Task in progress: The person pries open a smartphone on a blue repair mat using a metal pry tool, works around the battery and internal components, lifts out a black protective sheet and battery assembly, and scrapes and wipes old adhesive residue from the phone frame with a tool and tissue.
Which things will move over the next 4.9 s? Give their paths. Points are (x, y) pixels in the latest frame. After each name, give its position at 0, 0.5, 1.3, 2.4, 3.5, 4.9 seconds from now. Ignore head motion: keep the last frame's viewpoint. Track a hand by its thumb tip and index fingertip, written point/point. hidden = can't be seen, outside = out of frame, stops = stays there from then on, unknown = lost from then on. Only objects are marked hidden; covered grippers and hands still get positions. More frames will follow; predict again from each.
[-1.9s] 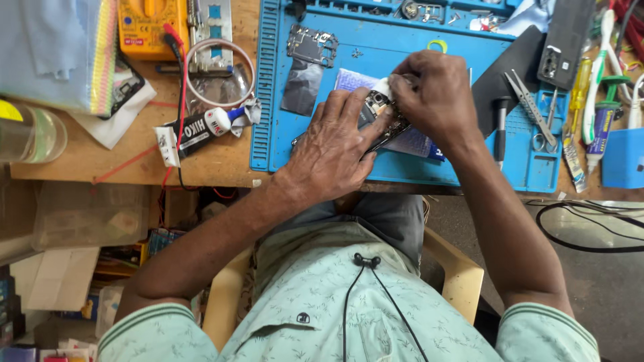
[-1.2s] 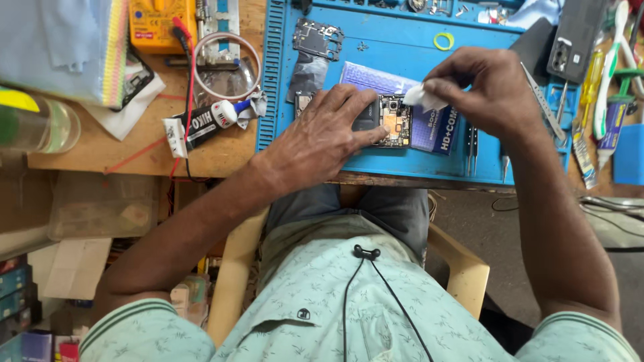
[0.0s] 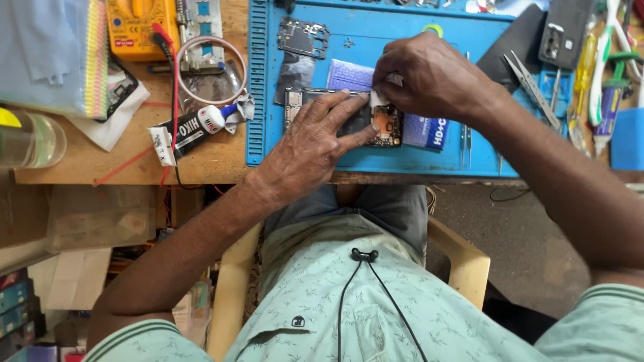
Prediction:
opened black smartphone: (343, 118) (344, 116) (347, 115) (350, 109) (311, 40) (322, 48)
crumpled white tissue: (382, 95) (393, 98) (405, 109) (389, 146) (384, 163) (457, 129)
left hand: (332, 142)/(375, 129) (346, 141)/(378, 125) (359, 145)/(385, 120) (363, 152)/(380, 112) (274, 48)/(318, 14) (285, 53)/(329, 24)
right hand: (388, 86)/(389, 84) (399, 86)/(397, 81) (408, 98)/(412, 96) (398, 138)/(404, 138) (395, 141)/(388, 118) (456, 135)/(455, 129)

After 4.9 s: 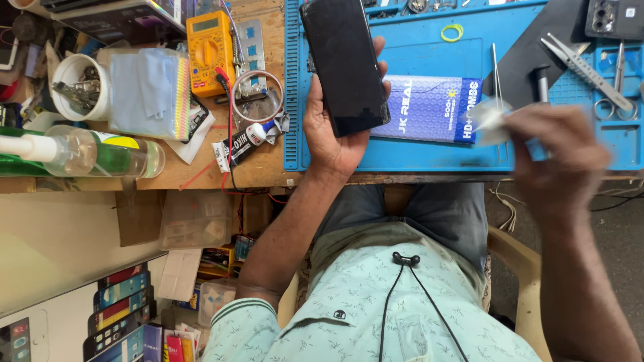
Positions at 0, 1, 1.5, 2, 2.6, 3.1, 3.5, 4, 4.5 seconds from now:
opened black smartphone: (344, 64) (392, 108) (391, 112) (415, 120) (422, 121) (423, 122) (424, 119) (424, 124) (419, 126)
crumpled white tissue: (491, 123) (522, 88) (522, 88) (522, 88) (522, 88) (522, 88) (522, 88) hidden hidden
left hand: (311, 74)/(349, 44) (394, 140)/(402, 66) (393, 155)/(382, 91) (415, 185)/(416, 130) (428, 189)/(427, 134) (431, 190)/(427, 133) (431, 192)/(428, 134) (428, 193)/(426, 138) (423, 192)/(423, 139)
right hand: (498, 131)/(494, 123) (479, 151)/(495, 124) (438, 159)/(450, 125) (442, 95)/(428, 59) (436, 94)/(406, 67) (444, 92)/(401, 63) (448, 89)/(418, 62) (432, 87)/(402, 67) (426, 84)/(390, 73)

